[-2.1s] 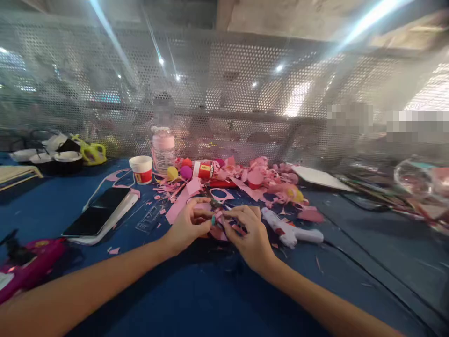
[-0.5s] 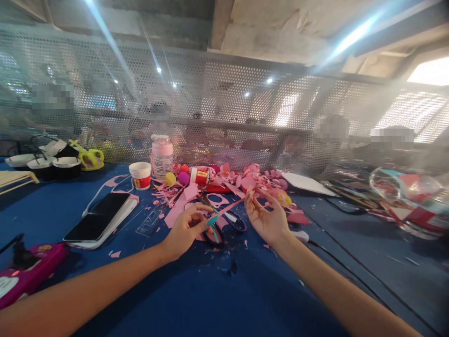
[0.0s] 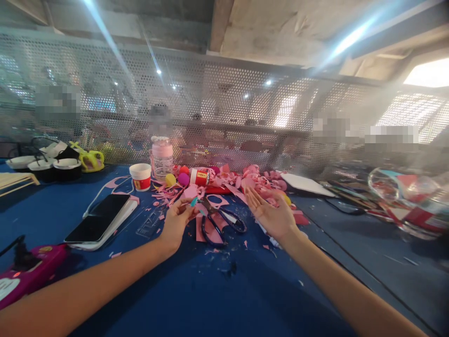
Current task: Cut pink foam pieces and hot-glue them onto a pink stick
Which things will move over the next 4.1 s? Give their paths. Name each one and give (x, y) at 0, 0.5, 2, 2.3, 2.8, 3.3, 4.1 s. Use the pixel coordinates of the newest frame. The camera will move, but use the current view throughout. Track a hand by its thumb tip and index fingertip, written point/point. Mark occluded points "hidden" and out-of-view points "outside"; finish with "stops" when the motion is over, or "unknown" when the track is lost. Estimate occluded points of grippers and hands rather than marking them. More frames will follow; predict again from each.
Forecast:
pink stick: (200, 208) (218, 234) (216, 228) (204, 212) (217, 225) (219, 224) (210, 217)
left hand: (197, 205)/(194, 201) (219, 239)/(222, 237) (217, 231)/(218, 233) (207, 215)/(203, 220) (216, 230)/(211, 215) (216, 230)/(211, 221) (215, 226)/(214, 220)
right hand: (264, 194)/(253, 184) (218, 220)/(215, 226) (274, 186)/(280, 184) (226, 211)/(216, 233) (219, 218)/(219, 231) (230, 212)/(230, 217) (233, 207)/(233, 209)

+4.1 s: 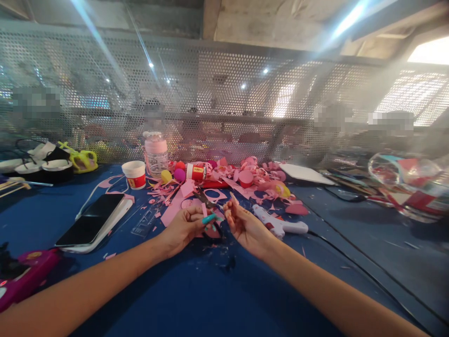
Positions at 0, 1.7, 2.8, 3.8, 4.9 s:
pink foam rectangle: hidden (177, 214) (215, 223) (205, 216) (215, 224)
pink stick: (206, 213) hidden hidden (225, 210) (225, 210)
left hand: (210, 221)/(210, 215) (183, 189)/(183, 176) (215, 229)/(204, 197) (204, 225)/(204, 215) (207, 230)/(208, 221)

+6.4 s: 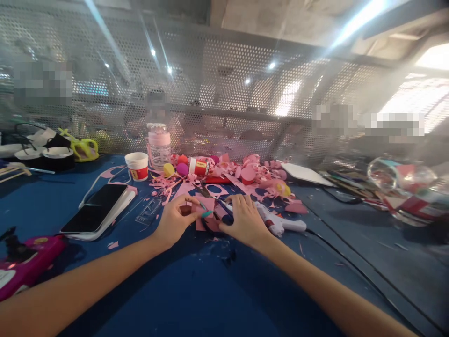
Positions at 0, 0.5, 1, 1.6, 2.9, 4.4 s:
blue-handled scissors: (217, 203) (214, 198) (243, 199) (246, 213) (246, 224) (263, 233)
pink foam rectangle: (204, 207) (191, 193) (193, 196) (201, 203) (208, 215) (214, 210)
left hand: (206, 213)/(199, 205) (195, 198)/(188, 193) (200, 204)/(202, 196) (206, 212)/(208, 207) (207, 221)/(214, 216) (216, 221)/(222, 216)
right hand: (220, 219)/(226, 203) (215, 205)/(223, 196) (240, 202)/(249, 198) (245, 221)/(251, 210) (243, 229)/(241, 218) (247, 235)/(249, 240)

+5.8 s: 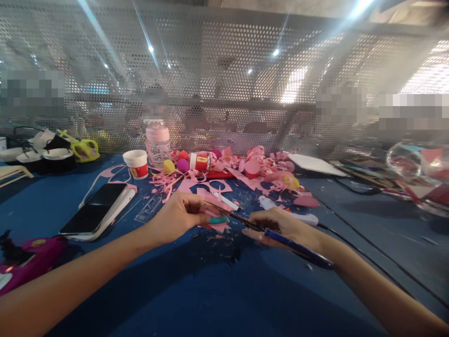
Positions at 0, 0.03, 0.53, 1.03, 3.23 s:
blue-handled scissors: (270, 233) (270, 233) (269, 229) (256, 227) (230, 199)
pink foam rectangle: (214, 209) (214, 209) (213, 205) (210, 196) (215, 146)
left hand: (216, 220)/(221, 215) (216, 220)/(221, 215) (217, 216)/(219, 214) (201, 185)/(200, 186) (208, 144)/(207, 135)
right hand: (254, 240)/(259, 240) (254, 240)/(259, 240) (251, 235)/(258, 238) (238, 225)/(247, 233) (222, 190)/(206, 192)

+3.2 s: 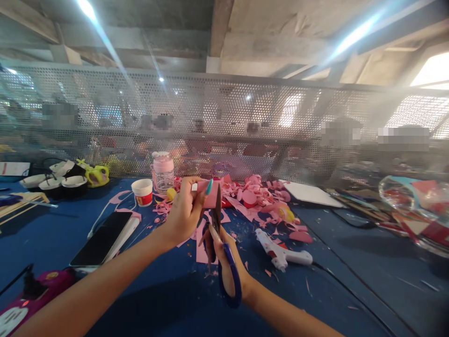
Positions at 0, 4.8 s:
left hand: (204, 192)/(203, 184) (203, 196)/(204, 206)

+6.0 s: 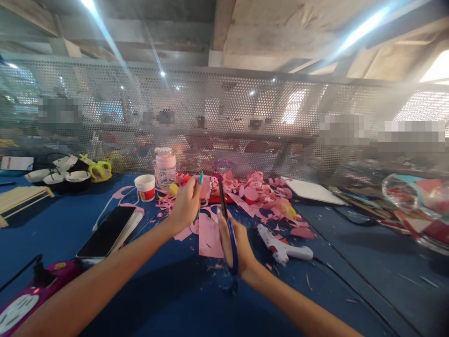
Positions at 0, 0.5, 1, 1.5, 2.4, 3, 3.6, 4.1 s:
blue-handled scissors: (229, 227) (232, 212) (234, 211) (227, 224) (239, 233) (249, 240) stops
pink foam rectangle: (205, 188) (213, 211) hidden hidden hidden hidden hidden hidden
left hand: (202, 184)/(202, 193) (219, 219)/(215, 207) unknown
right hand: (218, 214)/(214, 224) (235, 219)/(235, 221) (236, 212)/(235, 213) (227, 221)/(235, 221) (219, 223)/(217, 234) (211, 225)/(207, 230) (215, 222)/(214, 233) (215, 219)/(210, 219)

